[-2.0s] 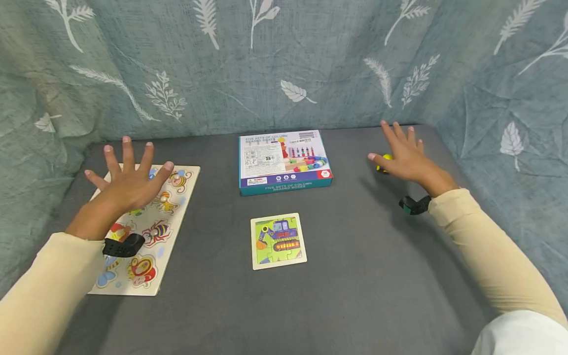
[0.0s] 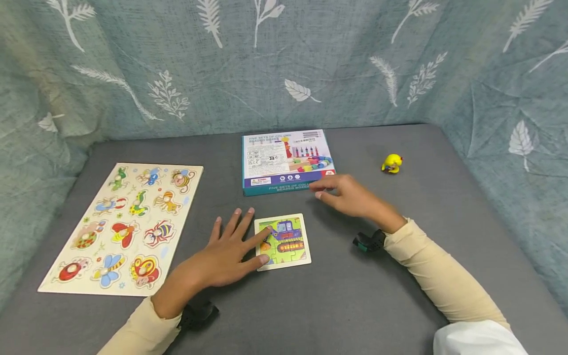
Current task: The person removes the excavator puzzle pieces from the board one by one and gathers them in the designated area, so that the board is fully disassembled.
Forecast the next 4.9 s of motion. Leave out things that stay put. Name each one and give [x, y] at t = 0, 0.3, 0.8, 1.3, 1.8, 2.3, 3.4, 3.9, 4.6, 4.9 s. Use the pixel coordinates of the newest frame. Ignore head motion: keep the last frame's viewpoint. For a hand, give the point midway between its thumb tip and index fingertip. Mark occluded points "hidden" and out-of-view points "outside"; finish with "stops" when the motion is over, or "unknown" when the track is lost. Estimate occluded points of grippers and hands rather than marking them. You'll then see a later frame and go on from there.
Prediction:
left hand: [260, 240] [268, 243] stops
right hand: [300, 192] [290, 202] [275, 205] [267, 212] [258, 217] [257, 221] [254, 220] [256, 218] [257, 224] [260, 231]

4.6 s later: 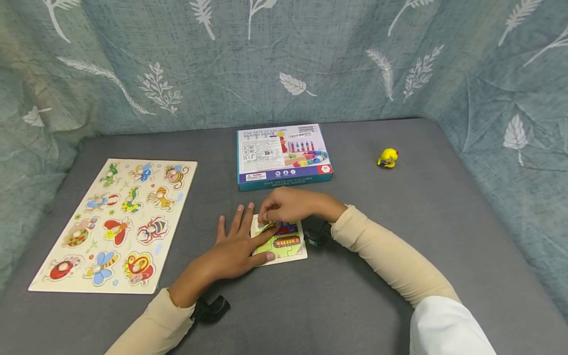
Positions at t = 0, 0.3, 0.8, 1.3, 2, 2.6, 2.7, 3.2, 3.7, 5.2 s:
green puzzle piece with excavator arm: [267, 225] [268, 227] [267, 219] [270, 214] [288, 208] [312, 203] [313, 204] [314, 206] [314, 206] [314, 213]
right hand: [253, 221] [256, 227] [254, 214] [259, 205] [276, 199] [298, 196] [299, 196] [298, 198] [298, 200] [275, 205]

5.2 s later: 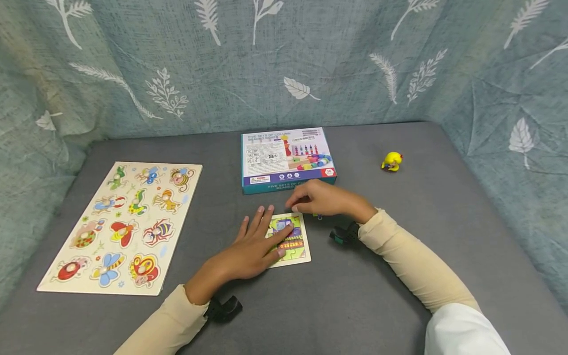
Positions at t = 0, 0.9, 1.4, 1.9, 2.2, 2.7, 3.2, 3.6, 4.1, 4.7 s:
green puzzle piece with blue cab window: [281, 223] [281, 223] [281, 223] [281, 223] [276, 225] [277, 225] [279, 220] [279, 218] [286, 215] [300, 213]
right hand: [279, 207] [263, 216] [263, 220] [262, 221] [262, 222] [262, 223] [263, 213] [265, 212] [273, 209] [286, 207]

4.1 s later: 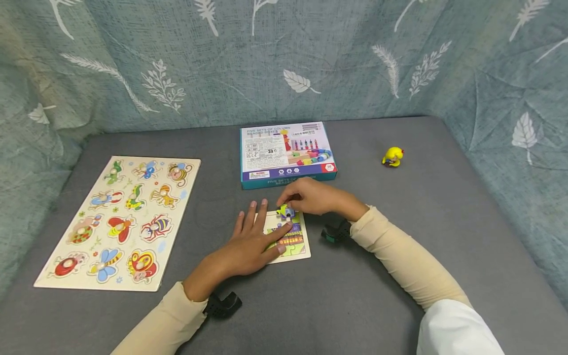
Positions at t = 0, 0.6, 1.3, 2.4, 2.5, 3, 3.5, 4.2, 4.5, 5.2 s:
green puzzle piece with blue cab window: [286, 212] [300, 209] [314, 209] [331, 205] [331, 205] [332, 205] [334, 204] [335, 205] [335, 205] hidden
right hand: [272, 205] [285, 203] [299, 202] [318, 199] [318, 199] [320, 198] [321, 197] [318, 193] [313, 195] [296, 202]

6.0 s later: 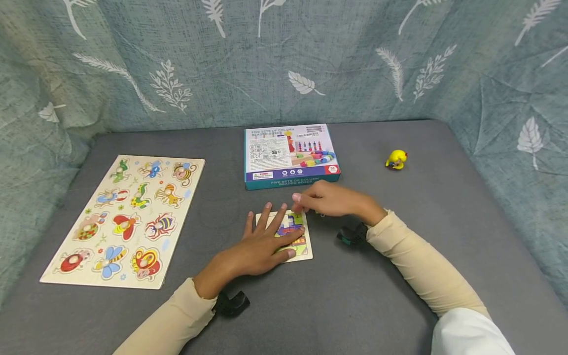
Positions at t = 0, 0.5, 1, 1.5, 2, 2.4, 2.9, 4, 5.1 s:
green puzzle piece with purple cab rear: [297, 219] [297, 219] [297, 219] [297, 219] [297, 219] [297, 219] [296, 218] [295, 215] [313, 207]
right hand: [283, 204] [278, 207] [276, 209] [275, 213] [277, 216] [273, 206] [278, 207] [279, 211] [297, 201]

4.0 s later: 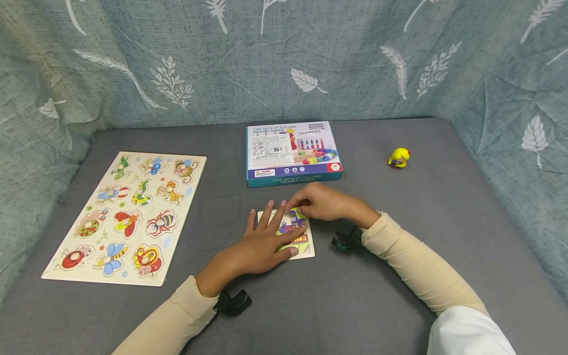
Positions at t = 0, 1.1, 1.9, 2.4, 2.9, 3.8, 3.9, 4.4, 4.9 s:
green puzzle piece with purple cab rear: [297, 214] [316, 206] [337, 202] [351, 199] [357, 202] stops
right hand: [281, 209] [299, 200] [321, 195] [335, 194] [342, 196] [344, 196] [343, 195] [337, 190] [314, 187]

